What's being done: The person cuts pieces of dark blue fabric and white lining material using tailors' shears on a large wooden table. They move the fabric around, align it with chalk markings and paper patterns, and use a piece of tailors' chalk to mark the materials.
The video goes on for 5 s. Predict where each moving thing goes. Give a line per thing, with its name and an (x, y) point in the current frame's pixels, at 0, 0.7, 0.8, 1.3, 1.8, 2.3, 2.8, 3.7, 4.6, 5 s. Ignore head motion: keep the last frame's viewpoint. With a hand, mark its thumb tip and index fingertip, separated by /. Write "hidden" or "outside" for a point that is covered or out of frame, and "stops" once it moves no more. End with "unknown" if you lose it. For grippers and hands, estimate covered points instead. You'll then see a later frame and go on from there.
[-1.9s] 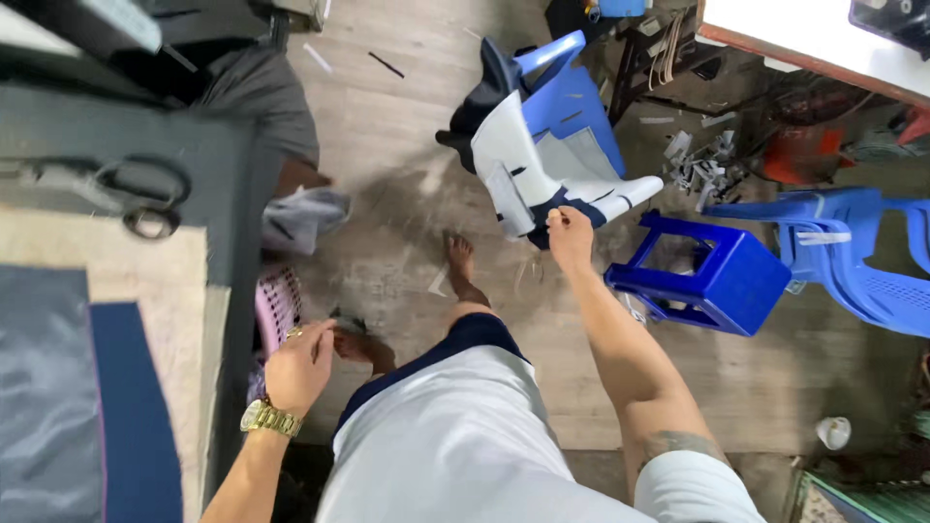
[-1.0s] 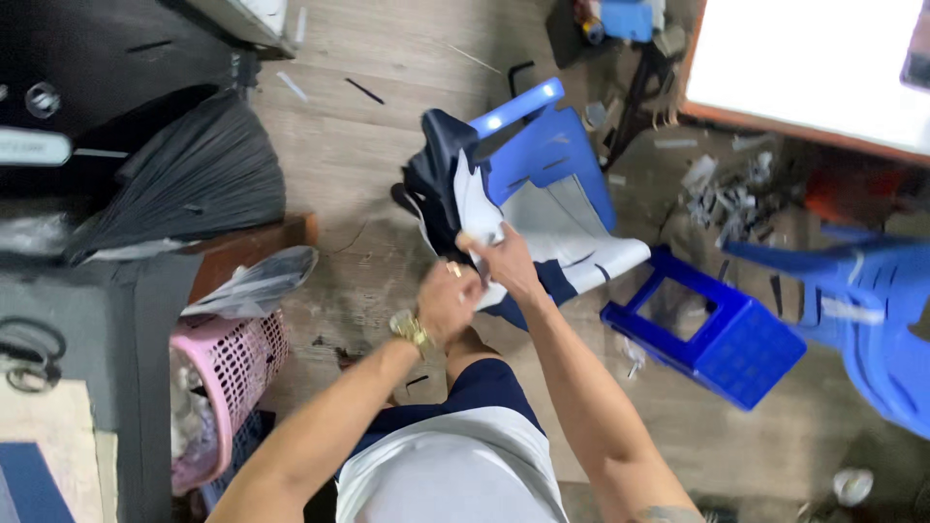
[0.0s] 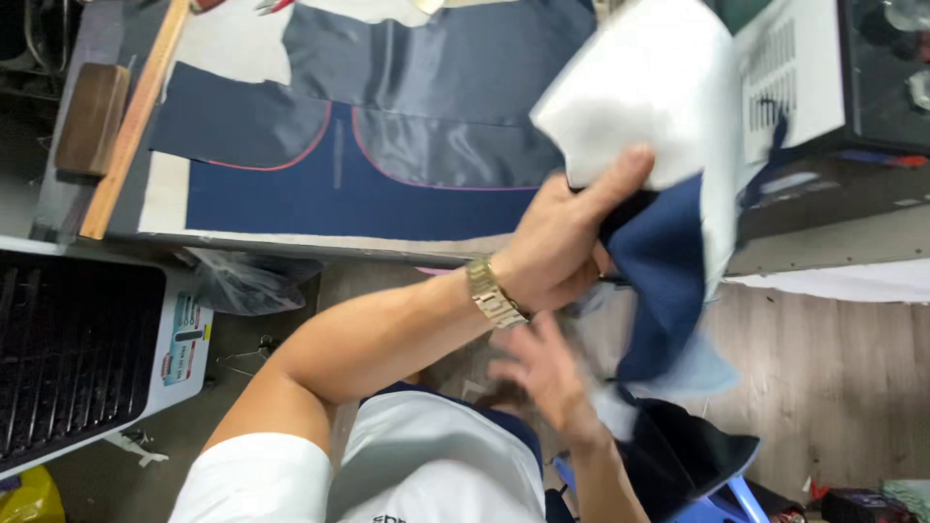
navy jacket front panel with white interfacing and pocket: (661, 160) outside outside (356, 97) (369, 144) (374, 152) (388, 163) stops
left hand: (635, 159)/(652, 161) outside outside (202, 131)/(206, 134) (195, 156)/(195, 155) (183, 151)/(142, 144) (202, 170)/(189, 165) (201, 178)/(184, 175) (187, 156)/(170, 165) (185, 160)/(170, 163)
right hand: (595, 397)/(543, 298) (618, 101)/(572, 62) (615, 59)/(563, 29) (559, 94)/(573, 87) (559, 193)/(586, 191) (585, 197)/(608, 189) (575, 183)/(600, 170) (593, 180)/(603, 172) (601, 193)/(618, 179) (598, 191)/(617, 178)

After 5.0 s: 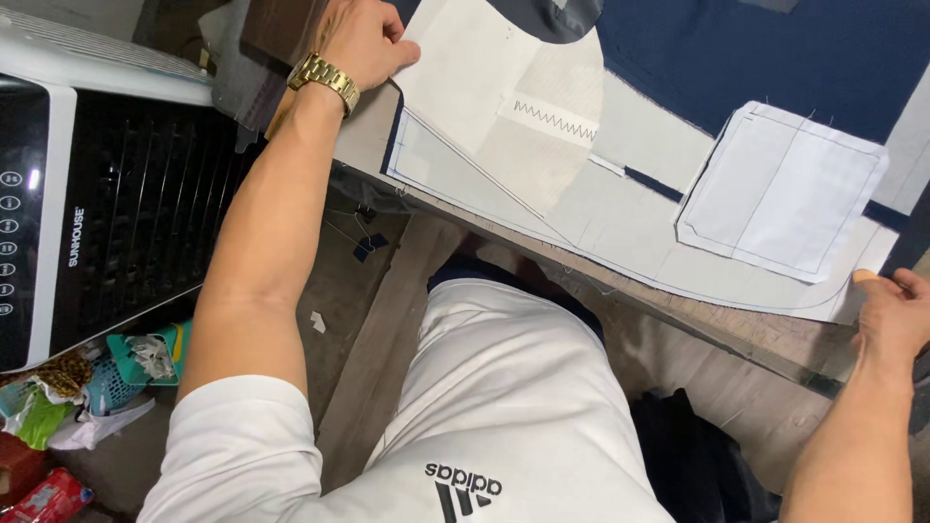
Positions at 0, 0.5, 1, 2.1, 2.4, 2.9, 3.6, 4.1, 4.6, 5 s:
left hand: (411, 54)/(393, 56) (407, 54)/(387, 54) (409, 49)/(395, 49) (637, 198)/(647, 190) (640, 201)/(649, 199) (658, 61)/(668, 49) outside outside outside outside
right hand: (860, 269)/(899, 267) (861, 267)/(901, 267) (861, 268)/(893, 266) (874, 279)/(892, 270) (888, 287)/(900, 272) (817, 173)/(833, 160) (794, 9)/outside outside (799, 28)/(792, 27) outside

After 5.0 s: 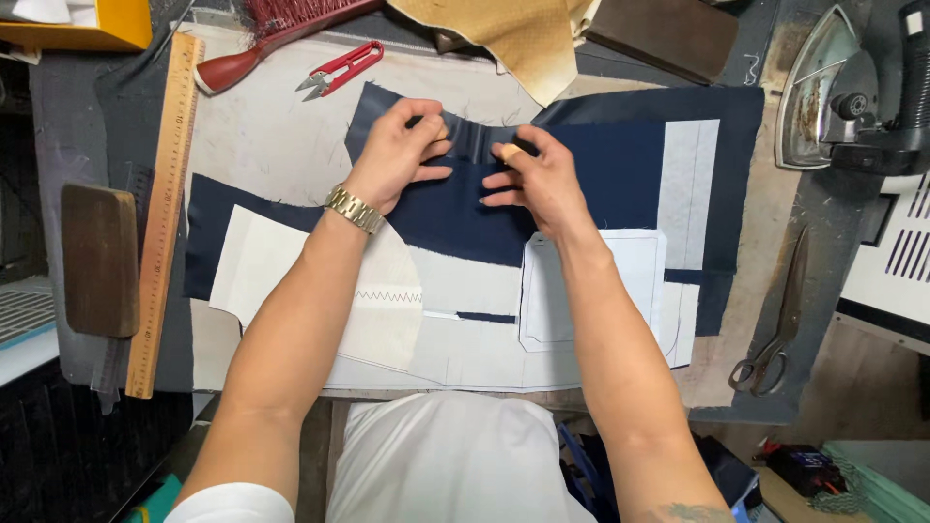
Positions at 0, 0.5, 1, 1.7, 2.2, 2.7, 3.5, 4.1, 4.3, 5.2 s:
left hand: (437, 120)/(439, 110) (461, 168)/(463, 151) (522, 345)/(537, 335) (542, 371)/(559, 362) (541, 377)/(554, 368) (575, 354)/(598, 339) (435, 374)/(447, 359) (219, 374)/(232, 358) (205, 377)/(221, 363) (223, 369)/(229, 358)
right hand: (509, 153)/(523, 132) (510, 224)/(527, 195) (738, 418)/(749, 409) (747, 367)/(754, 352) (732, 354)/(734, 337) (746, 363)/(745, 348) (593, 402)/(592, 396) (423, 432)/(424, 426) (396, 445)/(396, 438) (521, 388)/(536, 375)

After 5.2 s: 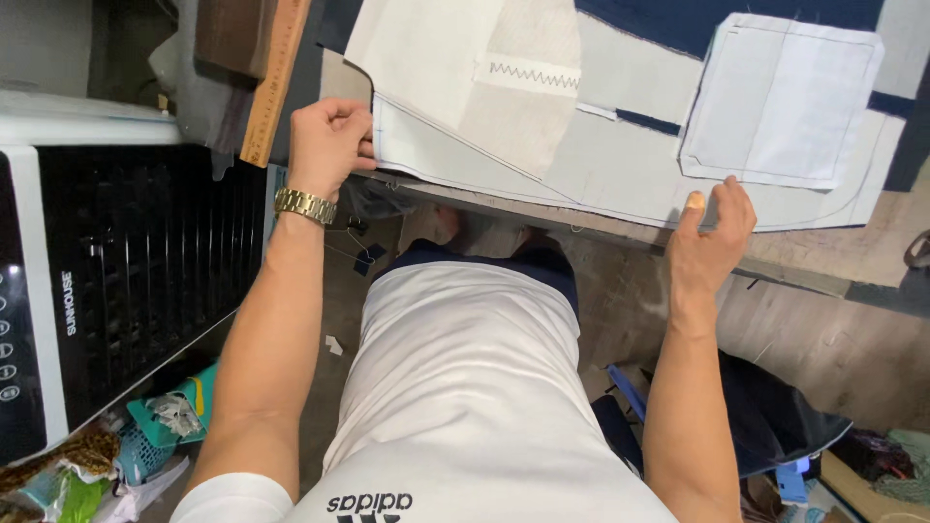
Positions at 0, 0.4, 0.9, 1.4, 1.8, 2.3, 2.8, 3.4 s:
navy jacket front panel with white interfacing and pocket: (632, 87) (627, 84) (630, 85) (629, 86) (622, 84) (623, 87) (602, 83) (604, 89)
left hand: (368, 117)/(369, 115) (382, 113)/(372, 117) (382, 113)/(372, 121) (389, 120)/(368, 136) (396, 124)/(371, 150) (391, 124)/(366, 149) (393, 119)/(368, 150) (403, 93)/(394, 101)
right hand: (692, 198)/(709, 190) (725, 183)/(744, 175) (726, 184)/(734, 180) (738, 194)/(752, 177) (657, 221)/(656, 210) (908, 246)/(920, 252) (878, 230)/(893, 226) (833, 223)/(841, 221)

